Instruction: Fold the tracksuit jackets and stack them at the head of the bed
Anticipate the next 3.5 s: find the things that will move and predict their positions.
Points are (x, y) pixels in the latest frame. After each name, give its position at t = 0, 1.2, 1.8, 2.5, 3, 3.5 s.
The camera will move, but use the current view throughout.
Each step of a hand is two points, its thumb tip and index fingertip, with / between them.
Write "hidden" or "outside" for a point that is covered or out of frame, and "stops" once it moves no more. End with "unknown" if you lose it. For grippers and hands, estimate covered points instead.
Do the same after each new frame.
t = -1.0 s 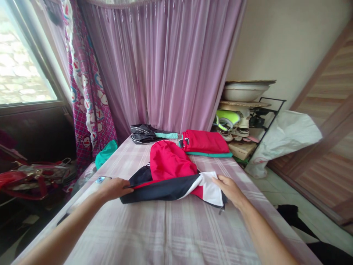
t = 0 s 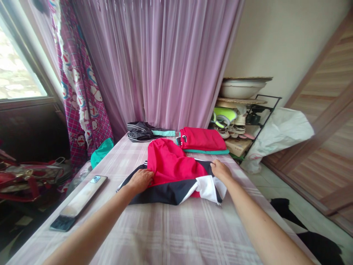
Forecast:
red, navy and white tracksuit jacket: (172, 175) (180, 185) (167, 157) (175, 171) (170, 185) (169, 188)
left hand: (152, 178)/(153, 180) (156, 152)/(156, 150) (133, 119)/(129, 120) (131, 177)/(127, 182) (133, 182)/(131, 185) (142, 190)/(144, 188)
right hand: (212, 163)/(211, 164) (221, 182)/(212, 177) (215, 136)/(216, 138) (232, 181)/(234, 186) (210, 166)/(208, 163) (184, 150)/(183, 151)

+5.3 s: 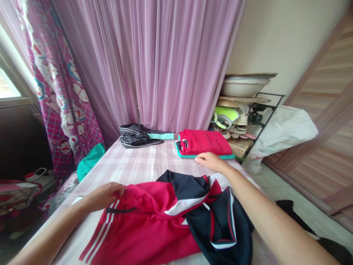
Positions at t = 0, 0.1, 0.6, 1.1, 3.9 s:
red, navy and white tracksuit jacket: (168, 219) (166, 220) (165, 210) (169, 203) (171, 228)
left hand: (112, 197)/(119, 198) (111, 201)/(118, 203) (117, 181)/(118, 183) (130, 168)/(130, 161) (100, 215)/(97, 214)
right hand: (195, 163)/(195, 168) (182, 164)/(183, 165) (201, 130)/(199, 132) (203, 140)/(202, 135) (243, 192)/(242, 196)

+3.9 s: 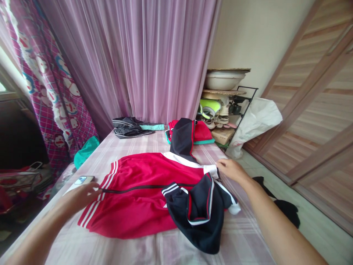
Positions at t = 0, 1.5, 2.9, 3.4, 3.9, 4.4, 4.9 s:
left hand: (101, 188)/(98, 189) (134, 184)/(135, 176) (140, 163)/(140, 157) (144, 169)/(145, 162) (145, 168)/(145, 163) (138, 162)/(135, 165) (125, 160)/(123, 161)
right hand: (214, 164)/(214, 167) (197, 148)/(198, 147) (194, 154)/(196, 152) (195, 147)/(195, 146) (166, 158)/(163, 154) (166, 157)/(163, 153) (167, 150)/(166, 150)

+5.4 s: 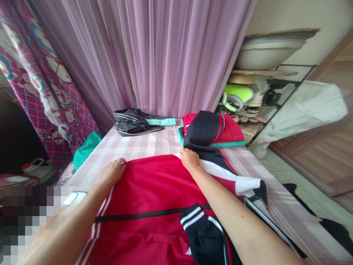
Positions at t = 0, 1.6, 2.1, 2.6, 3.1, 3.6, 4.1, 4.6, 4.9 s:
red, navy and white tracksuit jacket: (172, 210) (172, 220) (179, 226) (178, 204) (182, 213) (186, 241) (179, 215) (184, 216) (176, 185)
left hand: (124, 164)/(125, 162) (107, 249)/(106, 240) (105, 214)/(103, 212) (103, 211)/(102, 201) (92, 224)/(92, 199) (83, 264)/(95, 238) (107, 194)/(108, 181) (130, 167)/(125, 164) (125, 145)/(120, 146)
right hand: (180, 152)/(180, 153) outside/(246, 242) (259, 160)/(245, 159) (257, 205)/(255, 205) (254, 200)/(256, 204) outside (249, 167)/(246, 164) (223, 163)/(226, 164) (223, 138)/(224, 136)

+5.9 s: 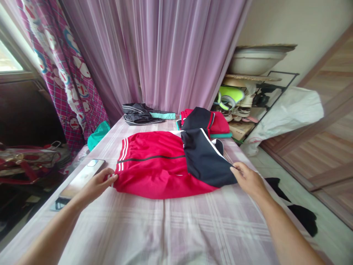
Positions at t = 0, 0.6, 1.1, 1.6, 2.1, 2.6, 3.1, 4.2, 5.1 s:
red, navy and white tracksuit jacket: (174, 162) (170, 165) (172, 165) (170, 164) (170, 163) (169, 166) (170, 168) (172, 172) (172, 174)
left hand: (119, 176)/(114, 180) (112, 183)/(106, 187) (133, 180)/(130, 182) (148, 180)/(145, 178) (148, 179)/(148, 181) (155, 187)/(154, 185) (156, 206)/(162, 194) (173, 218)/(172, 218) (119, 183)/(116, 186)
right hand: (231, 168)/(230, 169) (228, 172)/(230, 172) (193, 177)/(190, 168) (202, 143)/(204, 138) (226, 158)/(231, 165) (198, 176)/(193, 164) (230, 203)/(229, 205) (246, 218)/(242, 218) (219, 173)/(225, 177)

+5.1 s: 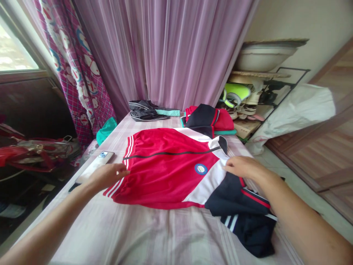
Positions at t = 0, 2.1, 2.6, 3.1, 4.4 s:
left hand: (128, 172)/(124, 175) (131, 136)/(128, 136) unknown
right hand: (222, 167)/(227, 171) (200, 129)/(200, 124) (190, 118)/(192, 117) (194, 120)/(194, 113) (202, 201)/(198, 194)

